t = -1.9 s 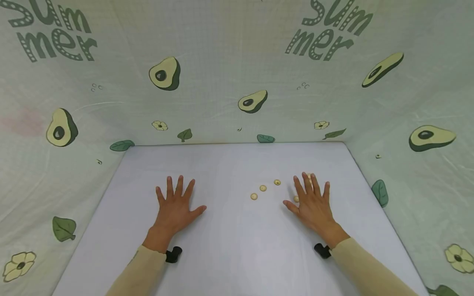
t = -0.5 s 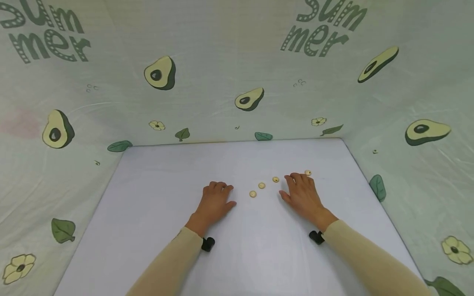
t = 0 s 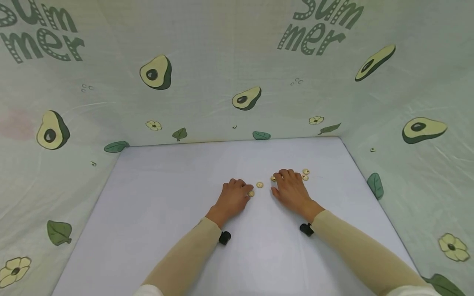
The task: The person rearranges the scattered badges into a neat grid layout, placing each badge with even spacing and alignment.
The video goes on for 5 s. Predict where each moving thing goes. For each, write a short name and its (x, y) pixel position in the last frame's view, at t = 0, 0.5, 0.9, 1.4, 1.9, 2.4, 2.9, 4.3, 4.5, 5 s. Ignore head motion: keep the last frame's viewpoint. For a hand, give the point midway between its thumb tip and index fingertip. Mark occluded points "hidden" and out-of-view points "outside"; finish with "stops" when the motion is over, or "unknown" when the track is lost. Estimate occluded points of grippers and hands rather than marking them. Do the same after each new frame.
small round cream badge: (260, 185) (260, 185) (260, 185) (260, 185) (260, 185) (261, 183) (261, 184) (263, 160) (259, 158) (256, 160)
right hand: (277, 183) (277, 183) (275, 184) (266, 184) (263, 185) (263, 185) (264, 184) (267, 160) (263, 158) (260, 160)

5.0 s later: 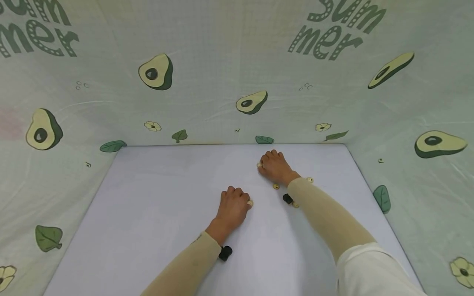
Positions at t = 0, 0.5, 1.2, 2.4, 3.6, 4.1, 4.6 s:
round cream badge with dark mark: (276, 186) (276, 186) (276, 186) (275, 185) (275, 186) (273, 187) (265, 171)
right hand: (263, 165) (263, 165) (269, 161) (279, 187) (278, 188) (277, 189) (267, 173)

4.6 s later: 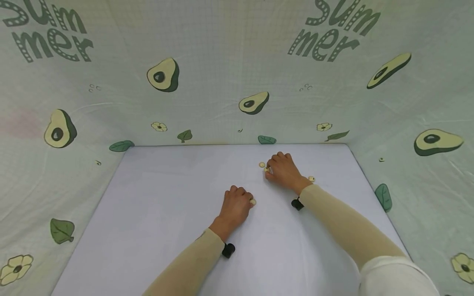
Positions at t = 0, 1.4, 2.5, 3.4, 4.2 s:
small round cream badge: (253, 202) (238, 202) stops
round cream badge with dark mark: (267, 169) (248, 167) stops
left hand: (253, 204) (238, 205) stops
right hand: (269, 171) (251, 168) (249, 165) (305, 174) (301, 187)

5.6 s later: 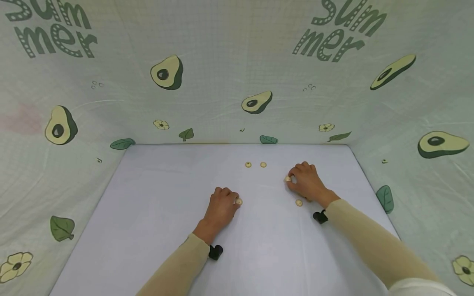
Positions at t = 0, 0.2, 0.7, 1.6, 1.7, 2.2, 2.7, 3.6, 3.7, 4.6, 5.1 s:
small round cream badge: (288, 178) (277, 175) (252, 164) (233, 164) stops
right hand: (292, 182) (280, 177) (255, 166) (235, 165) (235, 165) (237, 165) (276, 170) (305, 205) (302, 204) stops

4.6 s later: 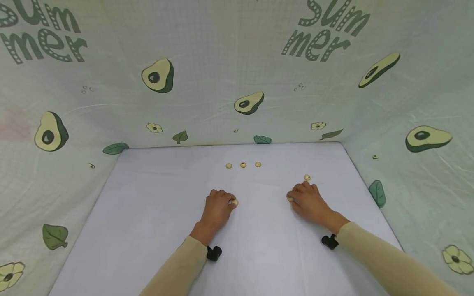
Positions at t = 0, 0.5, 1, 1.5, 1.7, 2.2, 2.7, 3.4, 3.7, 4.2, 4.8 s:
small round cream badge: (290, 199) (290, 198) (288, 197) (267, 179) (263, 176) stops
right hand: (293, 202) (294, 201) (291, 199) (270, 181) (266, 178) (263, 177) (262, 177) (300, 179) (301, 192) (298, 193) (296, 194)

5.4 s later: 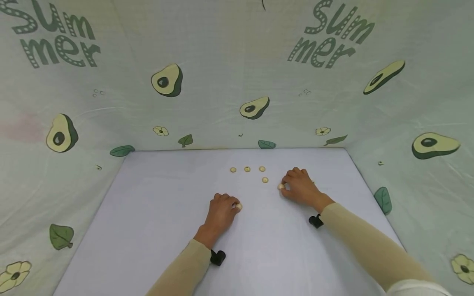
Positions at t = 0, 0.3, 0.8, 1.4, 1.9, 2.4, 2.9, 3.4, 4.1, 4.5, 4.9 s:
small round cream badge: (281, 187) (268, 180) (251, 178) (249, 180) (249, 180) (250, 180) (250, 180) (250, 180) (250, 180) (250, 180) hidden
small round cream badge: (308, 202) (308, 202) (308, 202) (308, 202) (308, 202) (308, 202) (308, 200) (307, 201) (297, 196) (258, 181) (241, 181)
right hand: (285, 189) (272, 182) (254, 180) (251, 181) (251, 181) (289, 181) (313, 201) (311, 204) (301, 199) (261, 184) (244, 183)

